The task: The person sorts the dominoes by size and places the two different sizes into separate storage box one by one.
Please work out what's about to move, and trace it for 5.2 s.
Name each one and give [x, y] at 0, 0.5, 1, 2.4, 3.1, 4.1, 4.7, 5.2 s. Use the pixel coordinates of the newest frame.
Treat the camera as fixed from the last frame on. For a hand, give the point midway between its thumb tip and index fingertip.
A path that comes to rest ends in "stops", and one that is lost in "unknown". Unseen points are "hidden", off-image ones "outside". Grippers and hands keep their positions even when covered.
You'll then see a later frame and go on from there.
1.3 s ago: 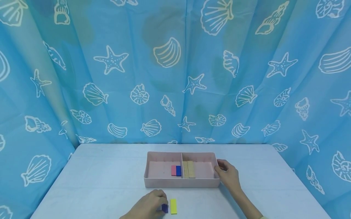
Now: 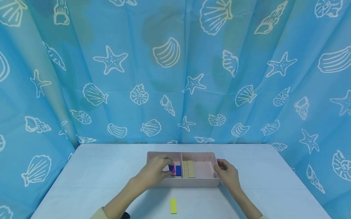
purple domino: [171, 168] [174, 167] [177, 170] stops
left hand: [176, 167] [179, 166] [182, 168] [183, 169] [182, 169] [177, 207] stops

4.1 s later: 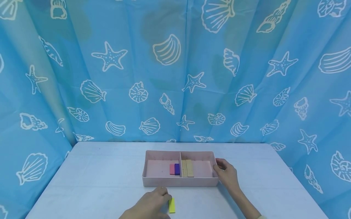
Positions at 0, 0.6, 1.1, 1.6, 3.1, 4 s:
yellow domino: [172, 206] [173, 206] [172, 207] [171, 199] [171, 164] [173, 169]
left hand: [175, 206] [177, 206] [176, 206] [176, 199] [175, 163] [176, 167]

